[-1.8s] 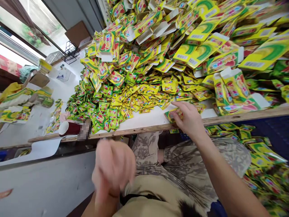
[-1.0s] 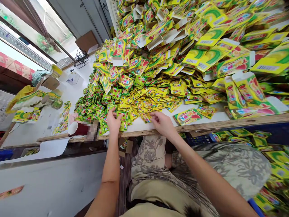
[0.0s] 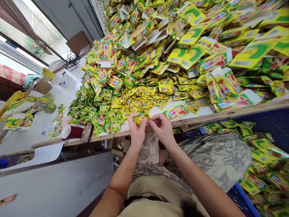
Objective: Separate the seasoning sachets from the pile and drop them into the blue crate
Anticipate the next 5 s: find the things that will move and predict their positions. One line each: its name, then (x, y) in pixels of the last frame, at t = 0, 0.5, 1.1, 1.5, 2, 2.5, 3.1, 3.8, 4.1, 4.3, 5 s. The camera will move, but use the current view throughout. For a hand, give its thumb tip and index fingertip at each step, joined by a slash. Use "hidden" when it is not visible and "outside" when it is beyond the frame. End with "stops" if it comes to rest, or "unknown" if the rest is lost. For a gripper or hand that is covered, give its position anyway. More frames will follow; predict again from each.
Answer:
yellow-green printed carton: (176, 113) (176, 113) (176, 111) (164, 111) (151, 121) (151, 123) (154, 125) stops
small stack of seasoning sachets: (142, 118) (150, 121) (191, 122) (194, 122) (176, 120) (171, 127) (171, 125) (173, 125) (173, 125) (173, 119) (173, 119)
left hand: (146, 118)/(138, 115) (153, 124)/(145, 118) (178, 116)/(168, 105) (164, 116)/(162, 107) (145, 118)/(143, 114) (145, 119)/(143, 117) (148, 121)/(148, 119) (147, 124)/(145, 123) (148, 123)/(147, 122) (146, 121)/(145, 120) (149, 125)/(148, 123)
right hand: (148, 120)/(152, 121) (154, 121)/(159, 121) (190, 122)/(195, 120) (195, 121)/(203, 116) (178, 119)/(182, 113) (173, 126)/(172, 125) (167, 121)/(168, 121) (172, 118)/(175, 122) (173, 115)/(173, 112) (168, 128)/(169, 109) (172, 122)/(170, 111)

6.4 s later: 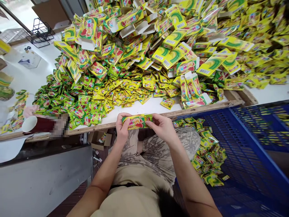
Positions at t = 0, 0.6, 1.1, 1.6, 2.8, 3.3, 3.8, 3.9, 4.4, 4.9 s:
yellow-green printed carton: (136, 122) (138, 123) (139, 122) (141, 111) (137, 111) (137, 111) (136, 112) (136, 112) (220, 144) hidden
left hand: (128, 118)/(129, 117) (127, 117)/(132, 118) (140, 123)/(134, 118) (141, 114)/(139, 110) (138, 108)/(137, 106) (136, 107)/(138, 105) (136, 113)/(136, 110) (136, 112)/(136, 111) (119, 108)/(120, 107) (126, 112)/(125, 109)
right hand: (146, 121)/(148, 123) (149, 125)/(147, 123) (147, 122)/(144, 120) (148, 113)/(138, 112) (139, 108)/(139, 106) (140, 106)/(139, 104) (141, 110)/(139, 107) (140, 110)/(138, 108) (207, 117)/(204, 118) (158, 108)/(159, 104)

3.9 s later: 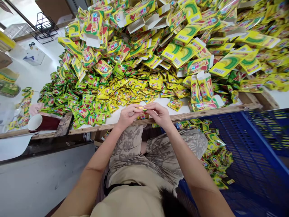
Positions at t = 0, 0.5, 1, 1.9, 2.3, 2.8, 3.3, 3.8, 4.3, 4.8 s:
yellow-green printed carton: (143, 113) (236, 153) hidden hidden hidden hidden hidden hidden hidden hidden
yellow-green printed carton: (103, 68) (103, 68) (103, 68) (103, 68) (103, 68) (103, 68) (103, 68) (103, 68) (101, 69) (127, 98)
small stack of seasoning sachets: hidden hidden (165, 106) (150, 107) (145, 108) (143, 110) (143, 115) (145, 122) (145, 117) (151, 109)
left hand: (142, 114)/(143, 112) (124, 109)/(125, 107) (130, 112)/(130, 109) (123, 76)/(124, 68) (142, 106)/(140, 100) (148, 114)/(141, 107) (145, 119)/(144, 112) (146, 124)/(141, 120) (108, 70)/(93, 69) (123, 103)/(122, 96)
right hand: (147, 111)/(144, 109) (221, 122)/(217, 123) (165, 109)/(166, 105) (152, 111)/(154, 111) (154, 109)/(156, 110) (149, 111)/(151, 113) (146, 117)/(150, 112) (143, 126)/(146, 117) (143, 119)/(144, 119) (149, 110)/(149, 106)

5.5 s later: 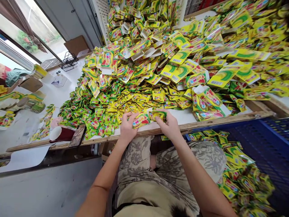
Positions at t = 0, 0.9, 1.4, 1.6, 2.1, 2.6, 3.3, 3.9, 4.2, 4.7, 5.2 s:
yellow-green printed carton: (141, 119) (140, 121) (142, 123) (142, 125) (143, 124) (145, 126) (146, 126) (145, 126) (141, 122) (149, 118) (147, 120)
small stack of seasoning sachets: (158, 116) (155, 118) (154, 118) (155, 120) (154, 123) (156, 123) hidden hidden hidden hidden hidden
left hand: (140, 123)/(138, 113) (139, 119)/(136, 118) (137, 120)/(135, 119) (140, 120)/(137, 120) (141, 120)/(138, 119) (141, 122)/(139, 120) (152, 131)/(142, 120) (151, 129)/(142, 122) (146, 122)/(139, 118) (154, 121)/(149, 117) (147, 118)/(150, 117)
right hand: (156, 115)/(156, 111) (152, 120)/(153, 117) (153, 120)/(156, 120) (153, 123)/(156, 122) (154, 126)/(156, 124) (155, 124)/(159, 126) (153, 128)/(157, 129) (153, 128)/(158, 128) (153, 123)/(151, 121) (156, 113)/(155, 107) (148, 115)/(142, 113)

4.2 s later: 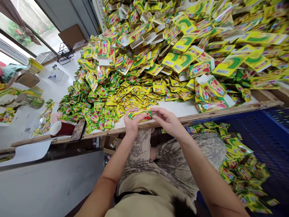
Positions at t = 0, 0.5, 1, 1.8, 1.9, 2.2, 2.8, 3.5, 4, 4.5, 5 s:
yellow-green printed carton: (140, 116) (149, 111) (146, 114) (146, 117) (146, 116) (146, 116) (149, 115) hidden hidden hidden hidden
yellow-green printed carton: (92, 81) (92, 81) (92, 81) (92, 81) (92, 81) (92, 81) (92, 81) (91, 83) (103, 93) (122, 107) (122, 107)
small stack of seasoning sachets: hidden hidden hidden hidden hidden hidden hidden hidden (136, 109) (145, 112) (130, 123)
left hand: (146, 115)/(138, 112) (153, 114)/(149, 110) (146, 111)/(150, 110) (147, 115)/(145, 113) (146, 113)/(146, 112) (147, 117)/(147, 113) (146, 119)/(144, 112) (99, 93)/(91, 83) (109, 104)/(111, 101) (112, 124)/(110, 119) (127, 116)/(125, 118)
right hand: (152, 116)/(150, 114) (156, 106)/(155, 100) (147, 108)/(142, 106) (147, 114)/(145, 112) (148, 113)/(146, 111) (150, 114)/(148, 113) (157, 113)/(154, 113) (135, 111)/(129, 110) (136, 107)/(134, 108) (145, 115)/(148, 108) (134, 123)/(135, 119)

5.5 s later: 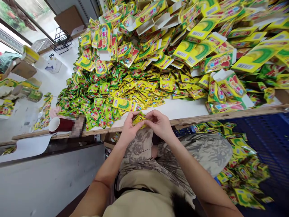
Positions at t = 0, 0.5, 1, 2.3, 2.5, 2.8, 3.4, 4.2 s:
yellow-green printed carton: (124, 104) (124, 104) (127, 103) (147, 125) (146, 123) (148, 121) (148, 122) (149, 126)
small stack of seasoning sachets: (139, 119) (150, 121) (162, 115) (160, 117) (160, 118) (160, 117) (162, 118) (159, 123)
left hand: (145, 121)/(141, 114) (144, 120)/(146, 116) (132, 108)/(131, 99) (141, 117)/(140, 116) (140, 113)/(139, 112) (143, 111)/(142, 111) (146, 113)/(142, 113) (149, 118)/(146, 117)
right hand: (143, 120)/(146, 119) (147, 126)/(146, 118) (157, 115)/(163, 111) (156, 122)/(161, 117) (157, 121)/(159, 120) (155, 118)/(165, 118) (158, 121)/(167, 122) (158, 125)/(160, 127)

